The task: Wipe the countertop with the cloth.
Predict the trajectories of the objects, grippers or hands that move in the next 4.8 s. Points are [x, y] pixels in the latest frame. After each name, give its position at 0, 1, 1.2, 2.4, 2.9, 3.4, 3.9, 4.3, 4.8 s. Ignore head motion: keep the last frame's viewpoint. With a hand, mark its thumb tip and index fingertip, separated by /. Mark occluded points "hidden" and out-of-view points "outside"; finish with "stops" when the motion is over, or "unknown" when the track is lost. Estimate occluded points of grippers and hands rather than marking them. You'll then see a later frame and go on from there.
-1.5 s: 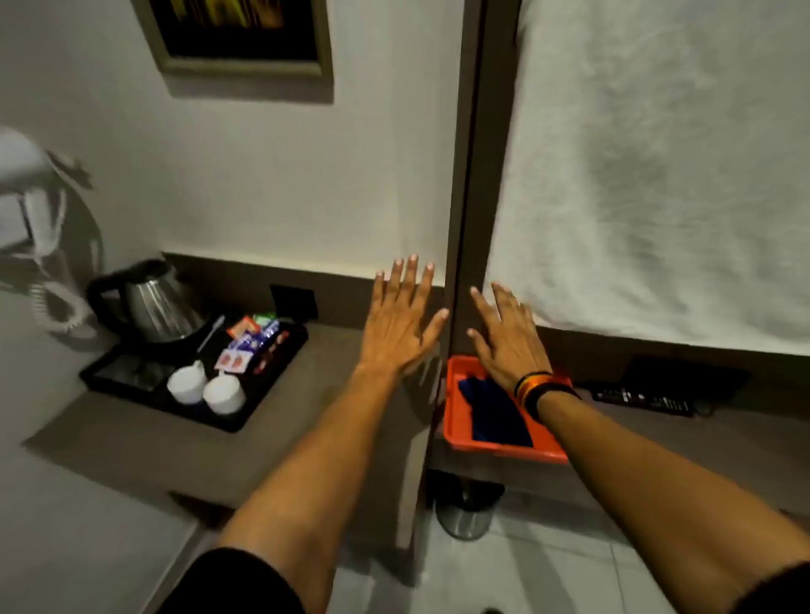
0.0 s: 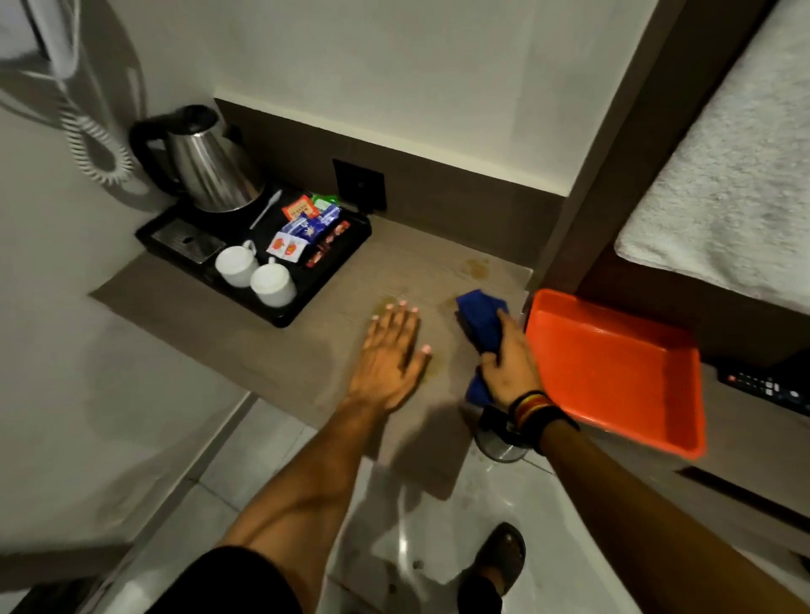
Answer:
blue cloth: [485, 339] [410, 341] [451, 344] [425, 349] [378, 306] [432, 316] [433, 352] [393, 301] [487, 354]
left hand: [425, 345]/[411, 306] [329, 347]/[319, 316] [333, 346]/[322, 318] [331, 343]/[319, 315] [329, 344]/[318, 316] [330, 343]/[317, 313] [329, 344]/[317, 314] [330, 346]/[321, 315] [407, 347]/[395, 310]
right hand: [490, 358]/[503, 313] [391, 334]/[392, 308] [444, 339]/[451, 311] [425, 345]/[423, 319] [367, 301]/[371, 276] [428, 313]/[423, 288] [428, 350]/[422, 321] [380, 301]/[378, 274] [494, 351]/[486, 308]

